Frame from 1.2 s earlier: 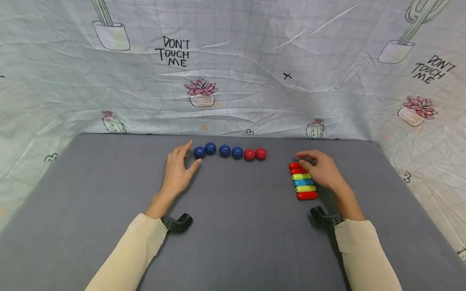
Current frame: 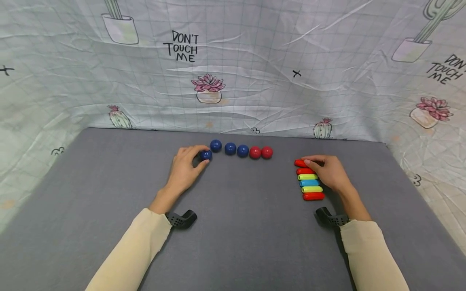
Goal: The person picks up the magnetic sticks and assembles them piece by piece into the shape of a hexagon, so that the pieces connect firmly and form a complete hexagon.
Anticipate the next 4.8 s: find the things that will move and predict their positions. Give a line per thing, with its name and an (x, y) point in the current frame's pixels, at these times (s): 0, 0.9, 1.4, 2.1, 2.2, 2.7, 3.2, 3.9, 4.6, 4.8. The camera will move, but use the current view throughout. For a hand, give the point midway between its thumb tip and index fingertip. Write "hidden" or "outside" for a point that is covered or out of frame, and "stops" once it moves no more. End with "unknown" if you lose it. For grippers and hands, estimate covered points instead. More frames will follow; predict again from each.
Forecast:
blue magnetic ball: (206, 155) (206, 162) (218, 191) (220, 195) (220, 196) (216, 202) (207, 198) (205, 196) stops
red magnetic stick: (301, 163) (284, 154) (244, 180) (233, 192) (233, 192) (229, 194) (221, 185) (217, 183) (218, 188) (217, 188)
left hand: (207, 155) (210, 161) (221, 188) (224, 195) (225, 196) (227, 197) (220, 190) (216, 185) (222, 189) (221, 190)
right hand: (304, 160) (285, 151) (245, 176) (234, 187) (234, 187) (232, 184) (255, 154) (262, 154) stops

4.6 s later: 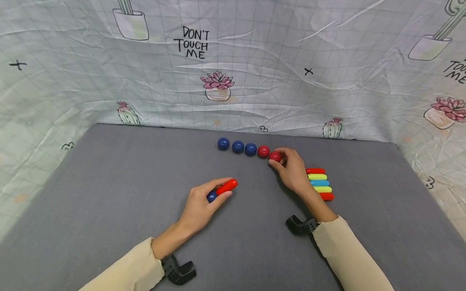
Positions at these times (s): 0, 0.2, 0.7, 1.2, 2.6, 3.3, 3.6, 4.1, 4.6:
blue magnetic ball: (212, 196) (211, 196) (211, 196) (210, 196) (218, 213) (217, 220) stops
red magnetic stick: (227, 187) (227, 187) (226, 186) (225, 187) (227, 193) (224, 202) (223, 199) stops
red magnetic ball: (275, 157) (277, 155) (265, 152) (248, 168) (236, 178) (231, 182) (227, 180) (222, 179) (221, 180)
left hand: (230, 188) (229, 188) (229, 188) (229, 188) (227, 186) (227, 187) (225, 182) stops
right hand: (272, 156) (273, 153) (259, 152) (243, 171) (233, 178) (230, 182) (238, 175) (290, 163) (316, 163)

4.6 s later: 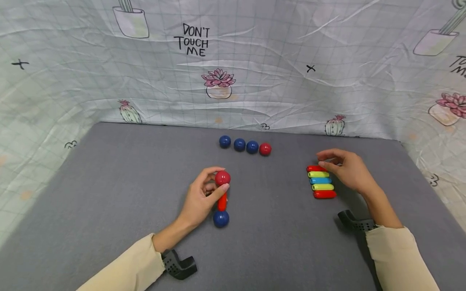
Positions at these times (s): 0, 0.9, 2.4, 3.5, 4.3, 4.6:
blue magnetic ball: (221, 219) (221, 219) (220, 221) (228, 227) (231, 231) (236, 236)
red magnetic stick: (222, 199) (222, 200) (223, 202) (225, 206) (228, 210) (228, 215)
red magnetic ball: (223, 178) (223, 179) (225, 181) (222, 186) (222, 189) (219, 194)
red magnetic stick: (315, 168) (314, 168) (249, 174) (237, 179) (235, 179) (232, 182)
left hand: (224, 180) (226, 180) (227, 181) (226, 182) (229, 185) (230, 188)
right hand: (318, 161) (317, 165) (251, 170) (238, 172) (234, 170) (229, 171)

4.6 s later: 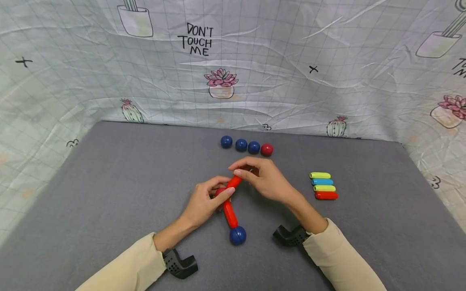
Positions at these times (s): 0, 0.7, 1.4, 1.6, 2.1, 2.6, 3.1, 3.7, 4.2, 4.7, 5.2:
blue magnetic ball: (237, 236) (234, 237) (234, 238) (235, 238) (234, 237) (233, 237) (232, 238) (232, 241) (232, 247) (238, 249) (237, 250)
red magnetic stick: (230, 215) (227, 216) (227, 217) (227, 217) (225, 215) (225, 215) (225, 217) (224, 219) (224, 226) (227, 230) (225, 232)
red magnetic ball: (221, 194) (217, 193) (216, 193) (216, 193) (215, 193) (215, 194) hidden hidden (219, 209) (216, 213) (213, 216)
red magnetic stick: (235, 181) (233, 179) (231, 182) (231, 181) (230, 181) (230, 181) (232, 183) (232, 185) (230, 189) (225, 197) (220, 201)
red magnetic ball: (267, 150) (266, 149) (266, 154) (262, 153) (251, 162) (245, 167) (243, 170) (243, 172) (238, 176) (232, 177) (227, 179)
left hand: (232, 187) (231, 189) (231, 186) (230, 185) (230, 184) (230, 184) (230, 184) (232, 186) (230, 183) stops
right hand: (231, 171) (261, 148) (260, 154) (258, 153) (247, 162) (241, 169) (240, 169) (241, 173) (235, 176) (247, 171) (312, 162)

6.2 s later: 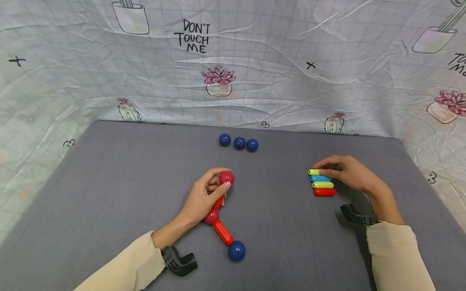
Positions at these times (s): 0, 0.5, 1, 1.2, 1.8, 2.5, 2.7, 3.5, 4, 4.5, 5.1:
blue magnetic ball: (237, 251) (237, 251) (237, 251) (237, 251) (237, 251) (243, 254) (245, 251) stops
red magnetic ball: (211, 216) (211, 216) (212, 217) (212, 217) (212, 218) (212, 225) (212, 226) (211, 227) stops
red magnetic stick: (219, 200) (219, 200) (219, 202) (219, 202) (220, 202) (217, 207) (215, 208) (213, 208) stops
red magnetic ball: (226, 179) (227, 178) (227, 179) (227, 179) (227, 179) (221, 184) (218, 185) (212, 185) stops
yellow-green magnetic stick: (315, 172) (313, 170) (286, 165) (272, 171) (245, 174) (236, 177) (230, 176) stops
right hand: (317, 170) (314, 167) (288, 162) (274, 168) (245, 171) (237, 172) (232, 170) (243, 149) (249, 148) (251, 152) (252, 150)

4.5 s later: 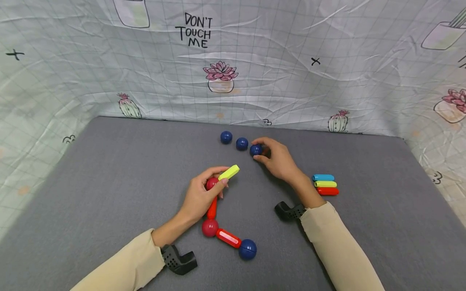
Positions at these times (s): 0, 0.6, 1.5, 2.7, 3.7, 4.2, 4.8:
red magnetic ball: (210, 228) (210, 228) (210, 228) (210, 228) (210, 228) (210, 229) (206, 237)
red magnetic ball: (212, 184) (212, 184) (212, 184) (211, 184) (211, 184) (212, 184) (205, 193)
yellow-green magnetic stick: (229, 173) (229, 173) (229, 173) (228, 173) (228, 174) (228, 174) (218, 177)
blue magnetic ball: (256, 150) (259, 146) (244, 163) (242, 162) (242, 162) (243, 163) (230, 164)
light blue magnetic stick: (323, 177) (323, 177) (323, 177) hidden (321, 175) (318, 173) (317, 168)
left hand: (227, 176) (227, 177) (227, 177) (226, 176) (226, 177) (227, 177) (221, 168)
right hand: (252, 150) (254, 148) (239, 167) (281, 157) (323, 173) (319, 172) (312, 167)

